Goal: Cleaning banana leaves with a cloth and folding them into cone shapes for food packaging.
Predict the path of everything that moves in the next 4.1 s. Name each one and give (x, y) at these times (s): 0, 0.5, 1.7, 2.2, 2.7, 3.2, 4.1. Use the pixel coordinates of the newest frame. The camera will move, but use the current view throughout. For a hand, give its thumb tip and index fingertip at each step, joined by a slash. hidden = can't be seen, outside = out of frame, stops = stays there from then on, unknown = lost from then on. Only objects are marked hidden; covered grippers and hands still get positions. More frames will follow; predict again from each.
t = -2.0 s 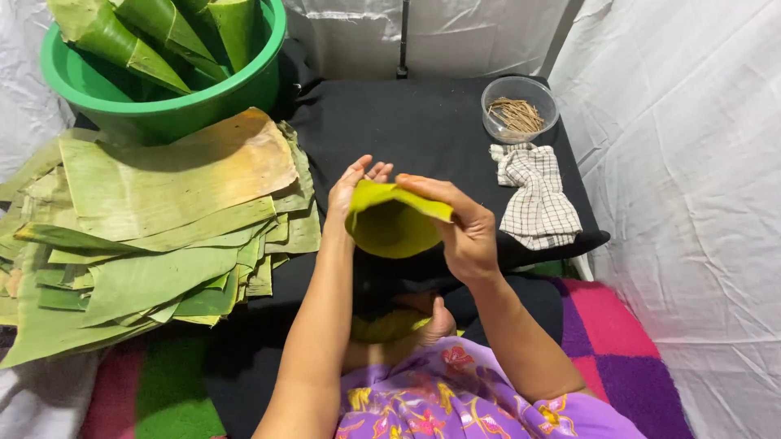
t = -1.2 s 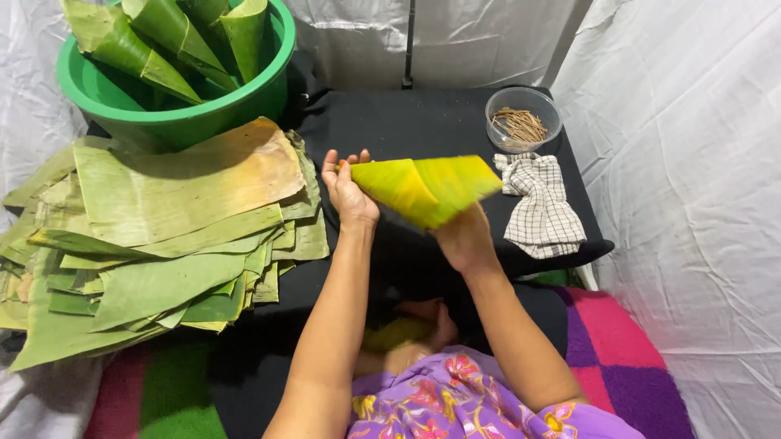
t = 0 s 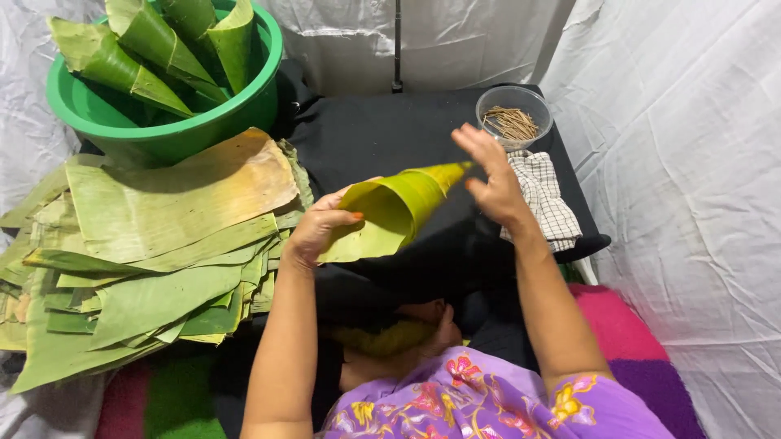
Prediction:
yellow-green banana leaf cone: (393, 210) (390, 153) (416, 227) (439, 172) (385, 131) (318, 86) outside
left hand: (358, 222)/(369, 183) (303, 188)/(334, 147) (399, 238)/(407, 208) (363, 202)/(379, 192) (306, 185)/(297, 154) (250, 149)/(237, 134) (242, 73)/(236, 59)
right hand: (470, 183)/(454, 134) (421, 223)/(431, 183) (439, 198)/(428, 182) (474, 151)/(472, 135) (430, 134)/(411, 120) (418, 59)/(374, 72) outside

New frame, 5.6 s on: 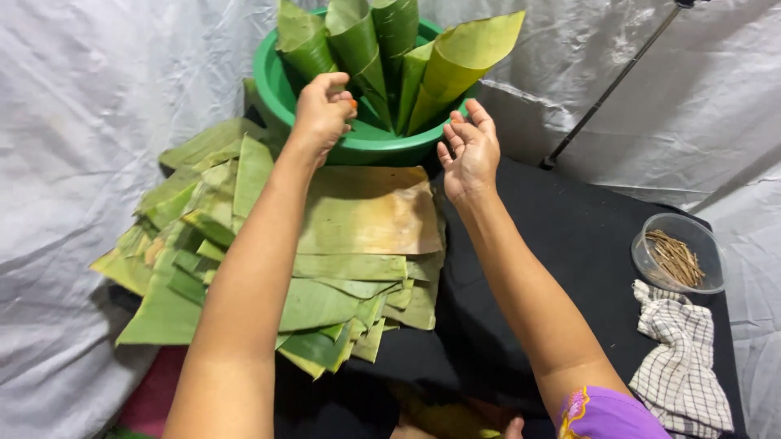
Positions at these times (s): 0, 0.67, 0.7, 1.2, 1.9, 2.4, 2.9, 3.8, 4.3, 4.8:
banana leaf sheet with orange end: (342, 210) (342, 210) (342, 210) (331, 202) (322, 224) (333, 257) (438, 248) (549, 292) (541, 293) (543, 297)
left hand: (351, 110)/(342, 77) (241, 220)/(240, 198) (239, 222)/(239, 202) (232, 234)/(233, 216) (226, 238)/(224, 250) (220, 245)/(229, 249) (344, 246)/(349, 237) (477, 289)/(467, 269) (462, 268)/(456, 239) (473, 272)/(476, 250)
right hand: (452, 122)/(471, 100) (330, 259)/(339, 220) (324, 267)/(335, 225) (306, 331)/(291, 305) (414, 268)/(415, 244) (435, 327)/(428, 292) (537, 331)/(538, 297) (652, 368)/(665, 343) (649, 330)/(670, 314) (649, 319)/(656, 315)

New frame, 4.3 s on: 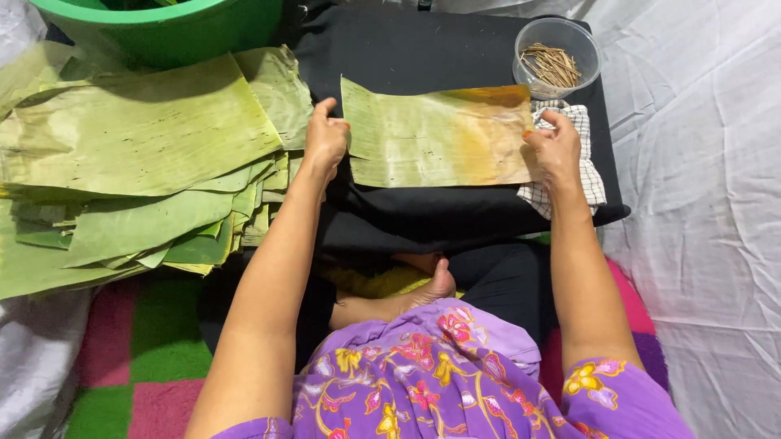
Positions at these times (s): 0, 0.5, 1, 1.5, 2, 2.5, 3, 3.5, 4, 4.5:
banana leaf sheet with orange end: (439, 138) (439, 138) (444, 142) (423, 133) (429, 128) (431, 127) (445, 133) (455, 137) (442, 146) (464, 137)
left hand: (343, 129)/(330, 102) (347, 126)/(346, 103) (353, 130)/(359, 113) (359, 128)/(364, 111) (369, 122)/(373, 103) (343, 138)/(335, 118) (362, 154)/(357, 132) (361, 136)/(358, 135) (369, 171)/(366, 144) (377, 151)/(386, 136)
right hand: (531, 133)/(548, 113) (524, 120)/(529, 114) (530, 118)/(527, 106) (474, 135)/(463, 133) (465, 142)/(456, 138) (416, 189)/(418, 159) (413, 183)/(392, 151) (412, 182)/(405, 162) (523, 123)/(488, 121) (613, 88)/(541, 113)

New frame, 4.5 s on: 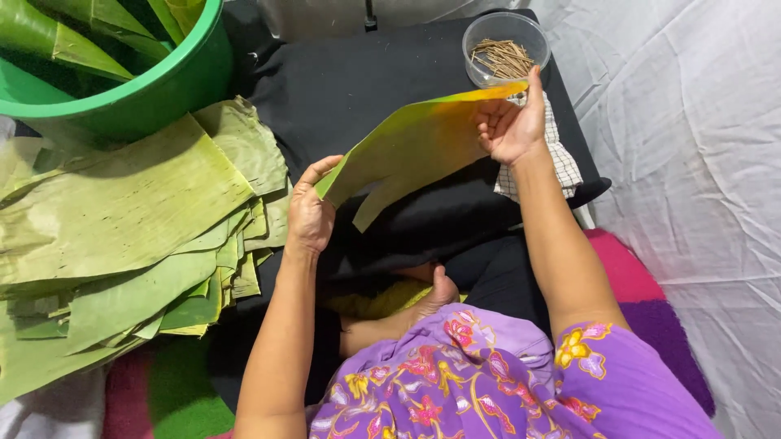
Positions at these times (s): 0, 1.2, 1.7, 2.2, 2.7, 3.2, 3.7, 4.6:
banana leaf sheet with orange end: (417, 144) (397, 168) (403, 167) (401, 142) (406, 124) (397, 144) (401, 143) (403, 123)
white checked cloth: (549, 159) (549, 159) (549, 159) (518, 139) (391, 147) (398, 96) (402, 82) outside
left hand: (333, 175)/(340, 159) (359, 143)/(358, 110) (362, 133)/(368, 131) (356, 152)/(329, 106) (368, 222)/(380, 208) (364, 216)/(384, 199) (367, 214)/(385, 197) (338, 197)/(342, 172)
right hand: (544, 69)/(483, 106) (426, 140)/(437, 161) (444, 132)/(440, 130) (507, 140)/(511, 110) (396, 158)/(373, 154) (399, 111)/(378, 108) (406, 98)/(383, 93) (470, 1)/outside

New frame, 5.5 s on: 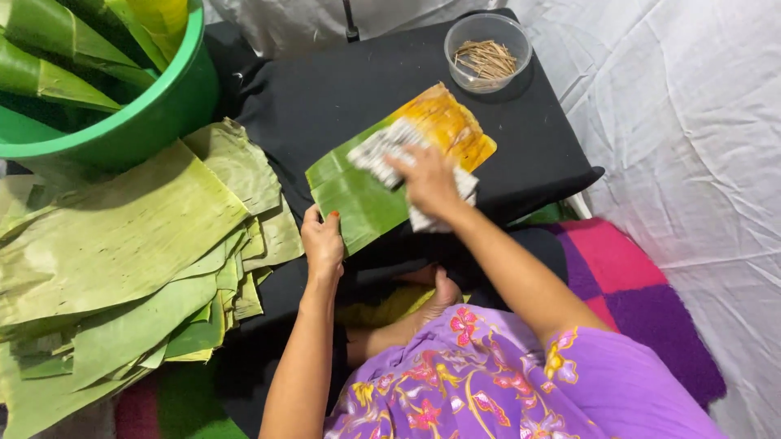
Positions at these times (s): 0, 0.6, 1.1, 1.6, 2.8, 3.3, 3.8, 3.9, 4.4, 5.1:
white checked cloth: (409, 168) (385, 182) (399, 154) (472, 139) (425, 144) (397, 165) (374, 176) (362, 192) (433, 140) (475, 139)
right hand: (414, 175)/(383, 160) (386, 191)/(353, 176) (401, 157)/(372, 145) (475, 142)/(449, 126) (424, 137)/(400, 124) (397, 166)/(371, 156) (378, 174)/(345, 165) (366, 195)/(333, 190) (426, 137)/(403, 120) (475, 141)/(458, 123)

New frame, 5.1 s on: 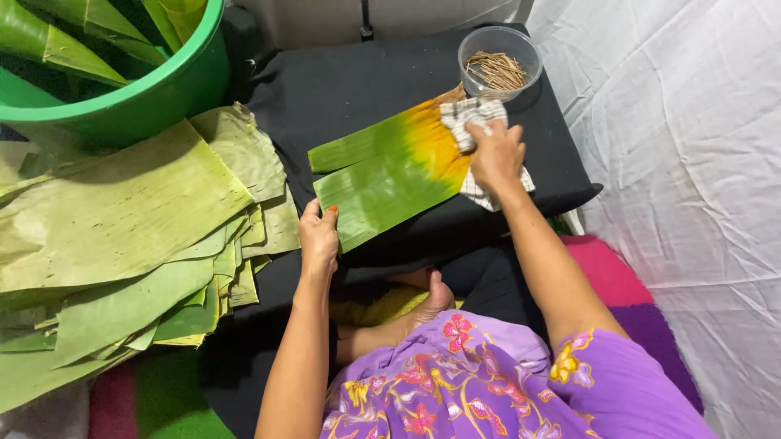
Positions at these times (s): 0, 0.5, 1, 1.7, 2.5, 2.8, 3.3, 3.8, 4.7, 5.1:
banana leaf sheet with orange end: (400, 167) (406, 164) (405, 165) (398, 173) (409, 162) (402, 165) (404, 162) (394, 142) (405, 151) (400, 167)
white checked cloth: (483, 146) (406, 164) (405, 161) (463, 145) (374, 189) (437, 167) (391, 162) (506, 114) (377, 188) (421, 129)
left hand: (328, 208)/(325, 196) (328, 209)/(326, 197) (330, 211)/(329, 198) (328, 211)/(327, 198) (330, 208)/(328, 198) (328, 209)/(326, 196) (330, 208)/(326, 197) (329, 154)/(336, 137) (344, 228)/(369, 224) (340, 228)/(369, 222)
right hand: (482, 149)/(467, 130) (405, 173)/(379, 157) (408, 169)/(374, 149) (456, 144)/(438, 120) (379, 192)/(345, 176) (439, 175)/(410, 151) (388, 163)/(361, 151) (529, 109)/(513, 73) (373, 189)/(348, 187) (417, 134)/(396, 120)

